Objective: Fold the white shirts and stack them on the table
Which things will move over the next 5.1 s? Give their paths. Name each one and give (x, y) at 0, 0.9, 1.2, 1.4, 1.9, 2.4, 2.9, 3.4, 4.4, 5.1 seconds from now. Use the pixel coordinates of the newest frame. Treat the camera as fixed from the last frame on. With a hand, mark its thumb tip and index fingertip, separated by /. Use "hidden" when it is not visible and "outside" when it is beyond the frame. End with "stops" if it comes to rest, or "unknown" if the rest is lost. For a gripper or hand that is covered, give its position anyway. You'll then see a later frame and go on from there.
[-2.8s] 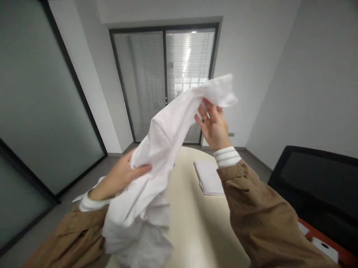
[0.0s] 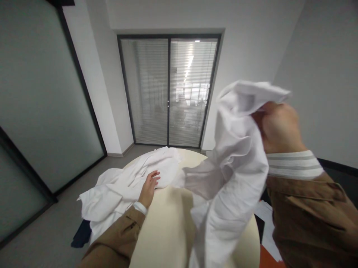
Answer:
white shirt: (234, 167) (155, 151) (151, 167) (148, 172) (145, 168) (139, 174) stops
left hand: (156, 178)/(157, 171) (146, 173)/(147, 157) (140, 167)/(139, 153) (146, 184)/(140, 162) (141, 173)/(136, 160) (176, 182)/(178, 173) (176, 186)/(177, 179) (175, 186)/(177, 179) (172, 180)/(174, 175) (163, 176)/(166, 168)
right hand: (255, 97)/(251, 93) (203, 111)/(200, 105) (177, 149)/(181, 142) (175, 176)/(177, 167) (194, 186)/(191, 181) (192, 184)/(192, 177) (189, 186)/(190, 176) stops

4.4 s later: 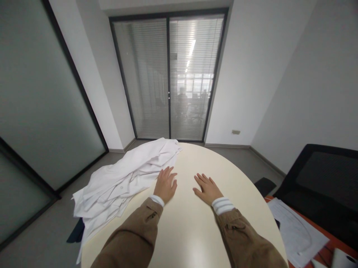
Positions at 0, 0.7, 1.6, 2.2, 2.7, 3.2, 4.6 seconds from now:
white shirt: (133, 175) (133, 175) (152, 176) (184, 183) (179, 181) (183, 179) (188, 178)
left hand: (174, 181)/(176, 174) (162, 177)/(166, 167) (173, 184)/(176, 172) (172, 178)/(174, 172) (154, 172)/(149, 166) (172, 195)/(172, 181) (169, 191)/(171, 185)

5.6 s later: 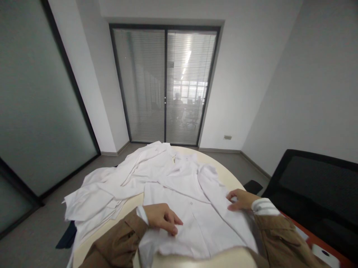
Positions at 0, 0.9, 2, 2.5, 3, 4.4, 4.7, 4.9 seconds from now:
white shirt: (190, 205) (188, 206) (174, 198) (174, 198) (183, 202) (193, 210) (195, 212) (195, 212)
left hand: (176, 231)/(177, 234) (172, 202)/(174, 192) (154, 178)/(157, 178) (154, 179)/(157, 176) (167, 190)/(169, 181) (187, 215)/(192, 200) (186, 215)/(192, 207) (185, 214)/(192, 206)
right hand: (229, 205)/(228, 201) (212, 191)/(222, 192) (176, 153)/(174, 154) (179, 164)/(177, 158) (199, 175)/(203, 171) (208, 197)/(214, 195) unknown

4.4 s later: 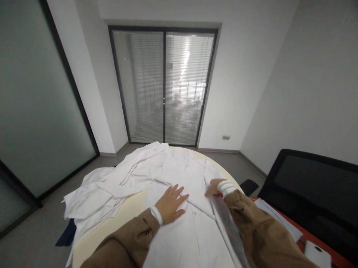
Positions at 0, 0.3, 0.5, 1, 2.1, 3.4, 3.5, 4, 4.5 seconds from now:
left hand: (183, 212)/(188, 198) (182, 212)/(188, 204) (181, 211)/(188, 203) (178, 200)/(180, 192) (170, 187)/(171, 181) (166, 198)/(168, 198) (168, 199)/(168, 201) (167, 212)/(168, 213) (164, 197)/(163, 202)

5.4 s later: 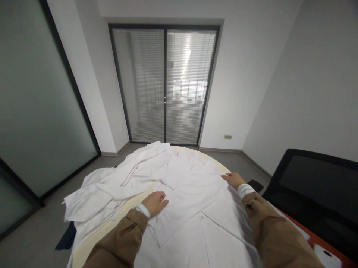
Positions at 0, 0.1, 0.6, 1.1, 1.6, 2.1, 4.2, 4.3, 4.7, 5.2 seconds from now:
white shirt: (193, 208) (193, 208) (193, 209) (193, 208) (193, 210) (191, 208) (188, 201) (188, 199) (189, 202) (194, 205)
left hand: (167, 201)/(163, 204) (166, 202)/(163, 204) (161, 187)/(164, 184) (158, 178)/(160, 182) (160, 181)/(159, 180) (164, 192)/(165, 192) (173, 189)/(173, 181) (171, 186)/(171, 180) (173, 190)/(171, 189) (173, 192)/(171, 193)
right hand: (223, 176)/(224, 178) (223, 177)/(225, 178) (223, 174)/(224, 176) (228, 177)/(229, 176) (226, 177)/(229, 172) (215, 178)/(216, 173) (211, 160)/(215, 163) unknown

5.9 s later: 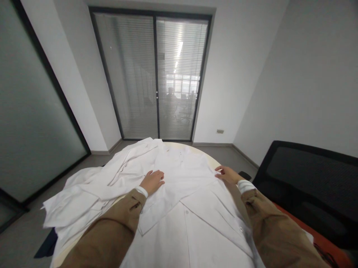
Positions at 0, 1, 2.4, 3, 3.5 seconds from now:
left hand: (163, 182)/(164, 180) (162, 192)/(164, 183) (150, 179)/(152, 176) (162, 185)/(165, 177) (176, 189)/(177, 176)
right hand: (215, 177)/(216, 172) (185, 176)/(193, 169) (175, 192)/(170, 180) (175, 197)/(170, 183) (179, 183)/(177, 177)

